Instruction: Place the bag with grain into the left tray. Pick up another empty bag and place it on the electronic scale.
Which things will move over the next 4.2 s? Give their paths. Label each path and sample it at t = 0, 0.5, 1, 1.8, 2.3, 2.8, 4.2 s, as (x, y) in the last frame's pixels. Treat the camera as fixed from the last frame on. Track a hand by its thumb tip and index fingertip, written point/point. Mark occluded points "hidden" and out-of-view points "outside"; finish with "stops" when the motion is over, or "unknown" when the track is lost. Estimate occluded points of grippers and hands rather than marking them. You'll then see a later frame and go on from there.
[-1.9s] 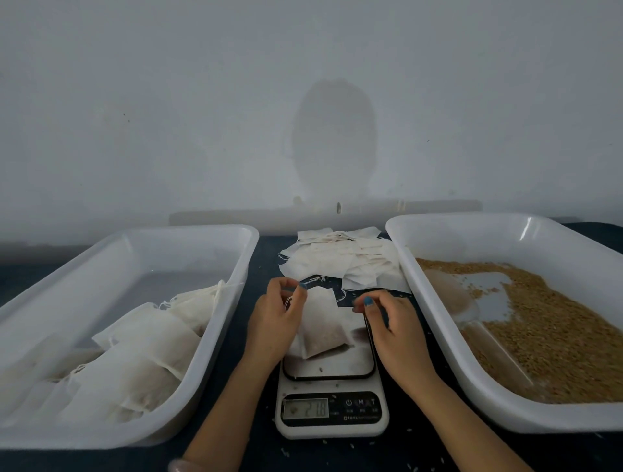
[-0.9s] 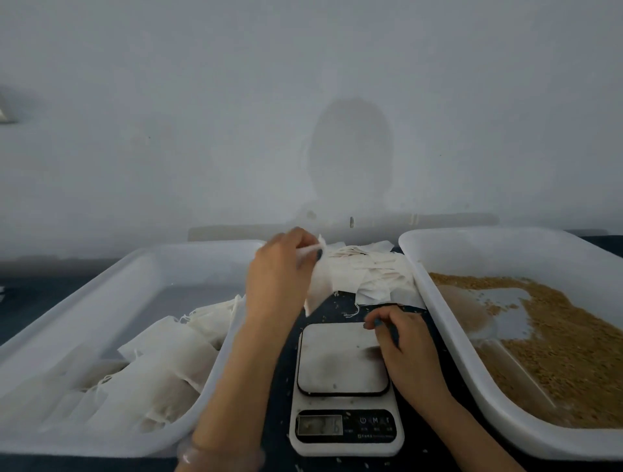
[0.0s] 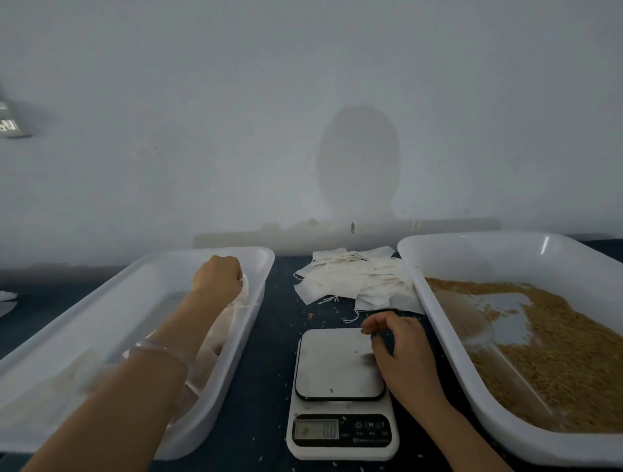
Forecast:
white drawstring filter bag: (240, 290) (230, 299) stops
white drawstring filter bag: hidden (324, 284) (326, 276) (341, 275) (356, 315) (342, 319) (340, 314)
left hand: (230, 276)/(233, 277) (303, 259)/(302, 251) (355, 295)/(340, 283) (325, 274)/(331, 271) (334, 303)/(347, 315) (320, 306)/(330, 307) (317, 297)/(327, 295)
right hand: (375, 337)/(362, 329) (376, 336)/(362, 330) (373, 335)/(360, 328) (369, 319)/(371, 304) (378, 309)/(374, 304) (363, 327)/(387, 331) (361, 320)/(365, 307)

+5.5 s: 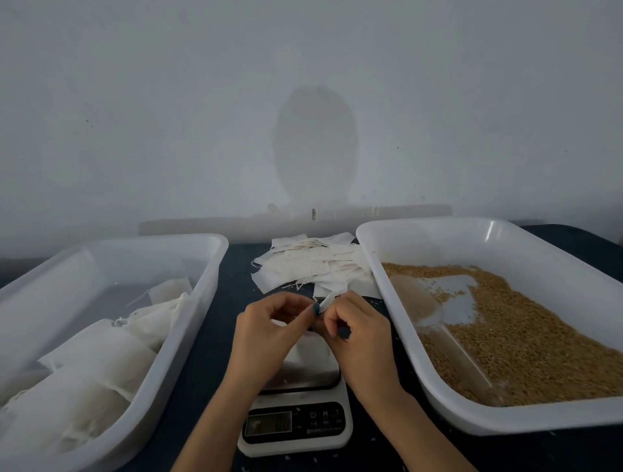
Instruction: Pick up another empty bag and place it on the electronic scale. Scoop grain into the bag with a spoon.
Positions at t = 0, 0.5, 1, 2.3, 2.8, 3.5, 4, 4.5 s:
white drawstring filter bag: (316, 311) (306, 304) (300, 308) (292, 318) (294, 321) (300, 321) hidden hidden
left hand: (315, 308)/(317, 306) (305, 304)/(302, 305) (291, 289)/(292, 284) (309, 332)/(302, 312) (299, 329)/(298, 326) (317, 324)/(302, 321) unknown
right hand: (315, 319)/(333, 333) (329, 311)/(321, 301) (301, 314)/(311, 313) (300, 325)/(297, 324) (297, 329)/(298, 316) (429, 335)/(455, 343) unknown

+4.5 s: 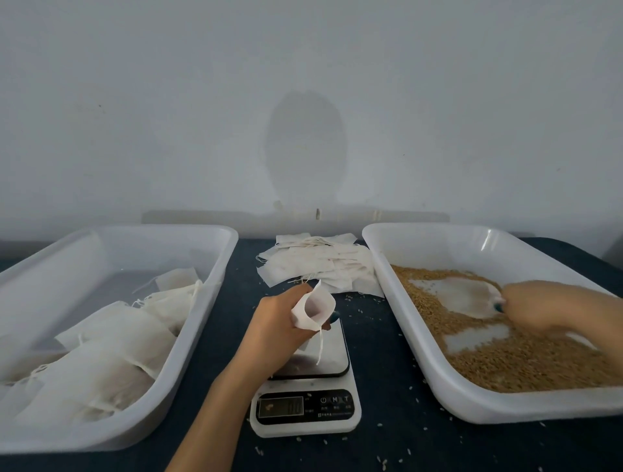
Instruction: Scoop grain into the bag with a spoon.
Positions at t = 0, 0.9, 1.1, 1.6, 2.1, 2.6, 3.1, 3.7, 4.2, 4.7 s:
white drawstring filter bag: hidden (316, 312) (310, 306) (307, 305) (305, 306) (311, 310) (311, 309) (302, 306) (296, 304) (298, 302)
clear plastic scoop: hidden (442, 311) (440, 296) (431, 260) (389, 274) (378, 261) (378, 246) (416, 260) (439, 322) (438, 320)

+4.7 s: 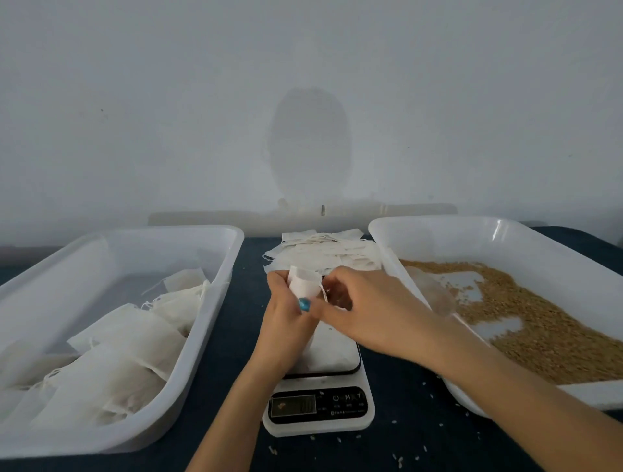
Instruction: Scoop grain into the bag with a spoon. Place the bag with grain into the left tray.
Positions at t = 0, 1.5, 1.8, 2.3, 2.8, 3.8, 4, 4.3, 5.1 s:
white drawstring filter bag: (307, 300) (321, 315) (321, 315) (327, 309) (248, 223) (188, 278) stops
left hand: (320, 292)/(301, 279) (309, 293)/(302, 281) (309, 291)/(303, 281) (314, 300)/(329, 297) (222, 217)/(238, 200) (303, 239)/(297, 221) (302, 249)/(298, 234) (321, 253)/(314, 232) (304, 254)/(310, 253)
right hand: (302, 298)/(317, 288) (354, 296)/(348, 281) (358, 296)/(350, 282) (364, 288)/(359, 277) (358, 292)/(354, 280) (360, 300)/(354, 282) (358, 300)/(351, 282) (353, 301)/(344, 282) (354, 304)/(346, 285)

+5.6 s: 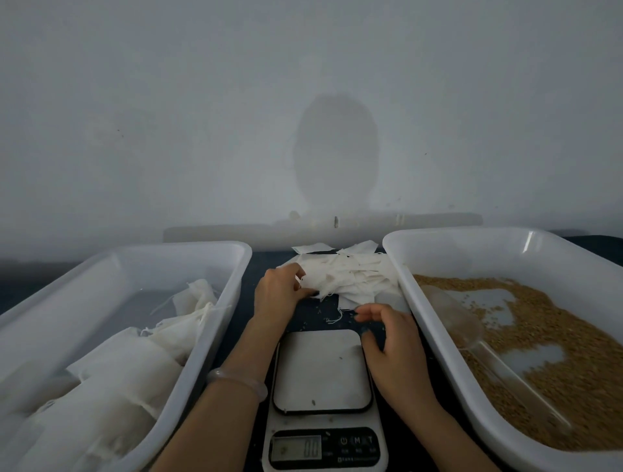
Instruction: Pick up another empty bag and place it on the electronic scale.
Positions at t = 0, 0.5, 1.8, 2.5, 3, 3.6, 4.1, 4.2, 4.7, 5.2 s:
white drawstring filter bag: (308, 273) (325, 285) (349, 318) (332, 317) (333, 327) (334, 331) (324, 337) (323, 336) (316, 326) (316, 325)
clear plastic scoop: (475, 344) (475, 344) (475, 344) (475, 344) (475, 344) (475, 344) (475, 344) (475, 344) (475, 344) (466, 327)
left hand: (314, 286)/(302, 279) (317, 285)/(312, 285) (333, 328)/(332, 320) (341, 323)/(328, 315) (352, 340)/(335, 303) (346, 350)/(346, 322) (335, 352)/(331, 327) (332, 350)/(328, 327) (332, 329)/(315, 328) (330, 331)/(316, 325)
right hand: (364, 333)/(355, 314) (351, 322)/(350, 309) (355, 324)/(368, 312) (347, 329)/(345, 311) (348, 323)/(352, 316) (346, 330)/(347, 330) (335, 346)/(331, 341) (333, 346)/(332, 340) (431, 287)/(431, 265) (470, 344)/(480, 345)

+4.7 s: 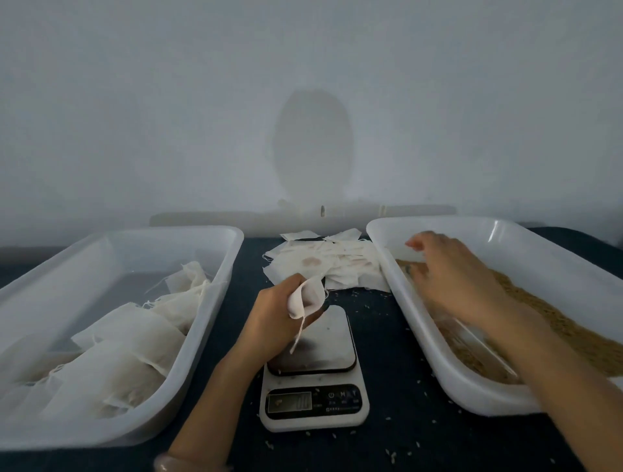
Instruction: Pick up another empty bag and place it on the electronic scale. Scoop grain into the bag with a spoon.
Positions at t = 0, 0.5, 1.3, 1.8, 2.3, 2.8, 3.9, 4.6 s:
white drawstring filter bag: (307, 300) (307, 298) (306, 299) (306, 299) (301, 292) (294, 290) (296, 296) (292, 293)
clear plastic scoop: (450, 321) (437, 300) (416, 276) (415, 273) (418, 243) (366, 255) (347, 253) (350, 243)
left hand: (321, 302)/(306, 301) (320, 304)/(308, 298) (318, 303)/(308, 296) (324, 300)/(304, 299) (321, 294)/(309, 295) (303, 297)/(292, 296) (310, 298)/(298, 285) (309, 295)/(298, 287)
right hand: (408, 263)/(409, 245) (441, 315)/(449, 316) (414, 285)/(425, 303) (416, 277)/(412, 289) (414, 242)/(422, 256) (379, 255)/(371, 255) (356, 246)/(346, 236) (363, 232)/(354, 221)

